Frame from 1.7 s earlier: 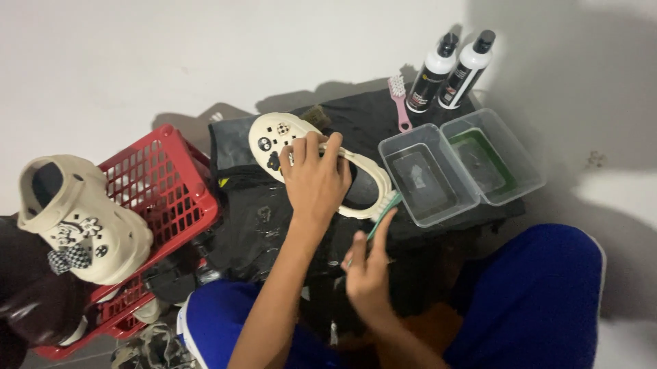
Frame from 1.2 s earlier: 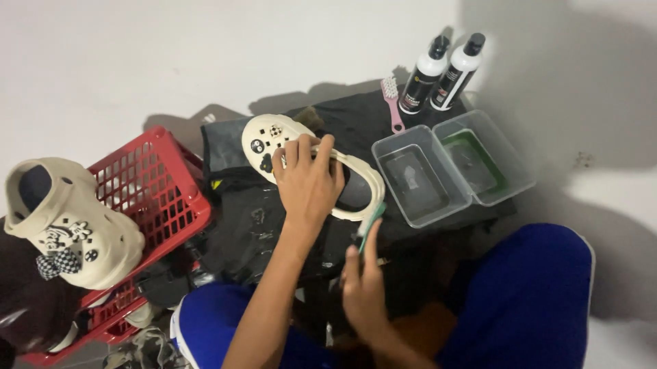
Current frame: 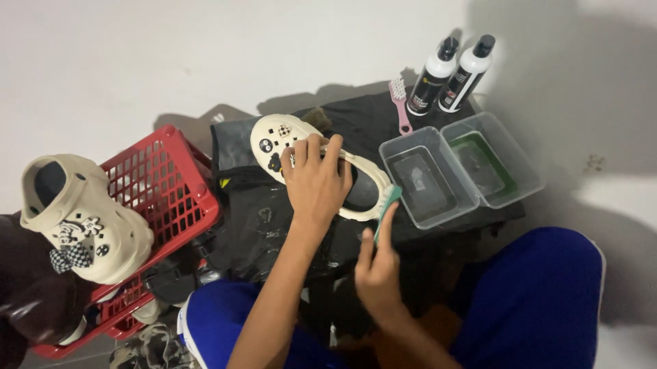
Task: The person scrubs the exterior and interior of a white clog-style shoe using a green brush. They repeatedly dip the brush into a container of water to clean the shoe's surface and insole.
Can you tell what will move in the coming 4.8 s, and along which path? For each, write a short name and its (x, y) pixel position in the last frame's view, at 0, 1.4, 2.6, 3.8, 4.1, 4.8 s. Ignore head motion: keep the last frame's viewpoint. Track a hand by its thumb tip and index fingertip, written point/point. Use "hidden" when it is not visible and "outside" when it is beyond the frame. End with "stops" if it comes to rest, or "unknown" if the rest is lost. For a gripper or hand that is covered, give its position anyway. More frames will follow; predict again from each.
green scrub brush: (386, 212) (361, 234) (361, 235) (368, 232) (391, 214) (390, 215)
right hand: (366, 237)/(396, 205) (346, 261)/(363, 228) (351, 265)/(359, 232) (359, 258)/(366, 227) (380, 235)/(394, 206) (377, 238)/(392, 208)

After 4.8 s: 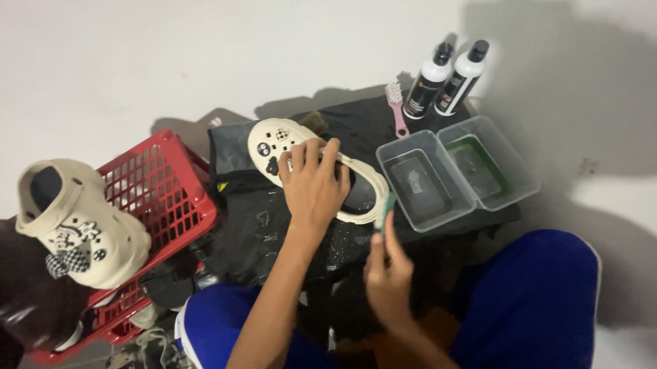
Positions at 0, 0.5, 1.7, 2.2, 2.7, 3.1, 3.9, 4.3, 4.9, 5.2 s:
green scrub brush: (385, 220) (394, 199) (401, 216) (401, 219) (393, 230) (390, 224) (392, 206) (396, 197) (390, 192) (391, 191)
left hand: (338, 161)/(333, 141) (336, 158)/(335, 142) (331, 166)/(329, 152) (335, 171)/(333, 156) (340, 168)/(334, 151) (341, 166)/(334, 148) (337, 159)/(335, 144) (338, 160)/(336, 143) (332, 163)/(330, 147) (336, 163)/(326, 144)
right hand: (373, 243)/(388, 213) (388, 213)/(396, 186) (398, 238)/(399, 211) (396, 241)/(396, 214) (384, 256)/(391, 225) (381, 246)/(393, 218) (380, 228)/(390, 204) (392, 212)/(397, 187) (388, 209)/(389, 182) (388, 209)/(390, 184)

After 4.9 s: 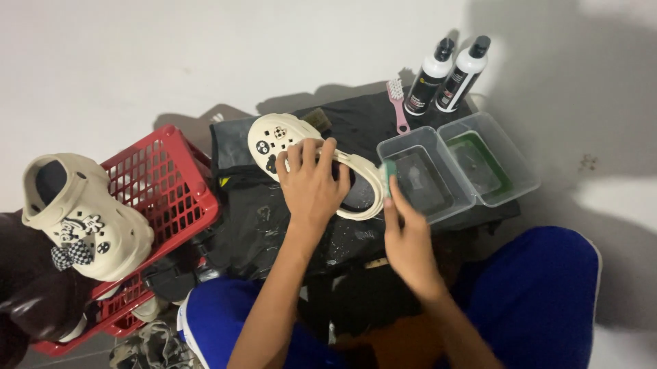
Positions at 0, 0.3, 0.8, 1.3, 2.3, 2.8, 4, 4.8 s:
green scrub brush: (391, 188) (392, 187) (392, 206) (395, 202) (397, 210) (398, 200) (379, 184) (365, 176)
right hand: (388, 204)/(390, 177) (388, 205)/(391, 180) (378, 229)/(394, 198) (384, 224)/(396, 196) (395, 234)/(393, 207) (395, 216)/(387, 193) (379, 194)/(369, 179) (368, 185)/(355, 168)

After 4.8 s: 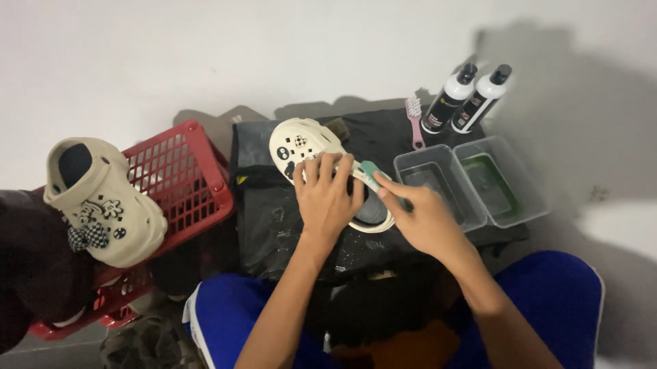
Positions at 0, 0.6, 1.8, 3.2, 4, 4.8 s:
green scrub brush: (384, 184) (404, 200) (387, 184) (404, 210) (408, 216) (403, 206)
right hand: (386, 194)/(374, 176) (404, 209)/(393, 191) (389, 194)/(379, 183) (401, 224)/(405, 205) (406, 232)/(407, 211) (407, 217)/(402, 200)

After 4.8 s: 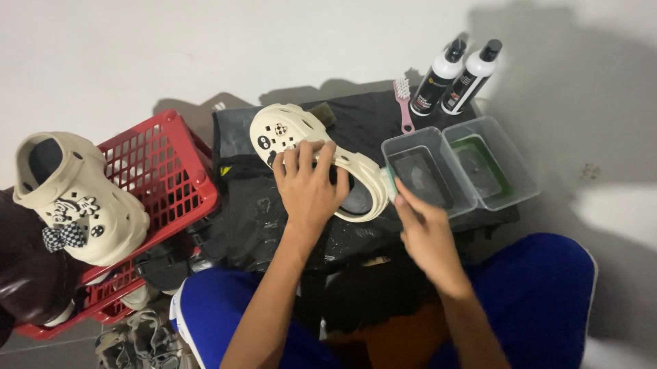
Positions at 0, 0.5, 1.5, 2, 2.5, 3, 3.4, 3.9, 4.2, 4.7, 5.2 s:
green scrub brush: (395, 192) (400, 187) (393, 213) (391, 211) (394, 199) (383, 221) (381, 223) (389, 213) (386, 205) (393, 195) (386, 185)
left hand: (330, 160)/(335, 144) (336, 161)/(337, 145) (344, 156)/(340, 136) (344, 155)/(338, 134) (338, 152)/(340, 138) (340, 156)/(340, 140) (340, 154)/(335, 135) (338, 154)/(337, 138) (336, 155)/(336, 140) stops
right hand: (400, 203)/(394, 186) (403, 196)/(398, 181) (387, 234)/(400, 205) (382, 232)/(395, 201) (390, 219)/(397, 193) (373, 243)/(384, 218) (372, 246)/(384, 218) (381, 235)/(391, 211) (383, 219)/(383, 192) (392, 205)/(381, 184) (389, 201)/(379, 182)

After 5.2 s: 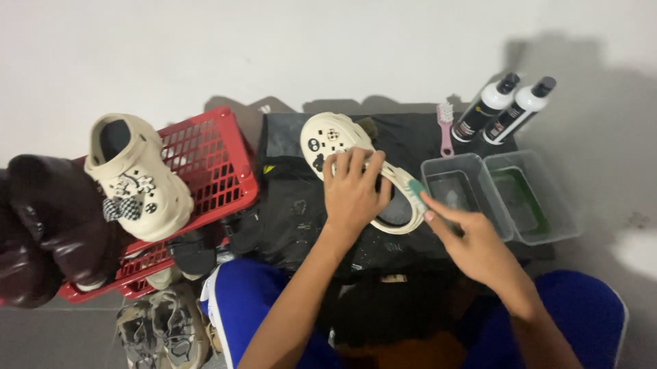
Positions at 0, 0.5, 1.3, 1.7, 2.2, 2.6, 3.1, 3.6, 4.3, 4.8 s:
white clog with black charms: (359, 170) (364, 170) (368, 171) (369, 169) (368, 169) (370, 166) (373, 168) (378, 171) (371, 169) (369, 169)
green scrub brush: (428, 203) (436, 198) (439, 201) (423, 184) (417, 178) (425, 179) (436, 199) (447, 203) (429, 191) (433, 194)
right hand: (430, 219)/(421, 200) (439, 205)/(429, 191) (441, 212)/(426, 197) (428, 193)/(415, 176) (422, 188)/(408, 170) (431, 188)/(417, 171) (443, 212)/(430, 191) (461, 214)/(441, 199) (429, 197)/(422, 191) (432, 200)/(422, 194)

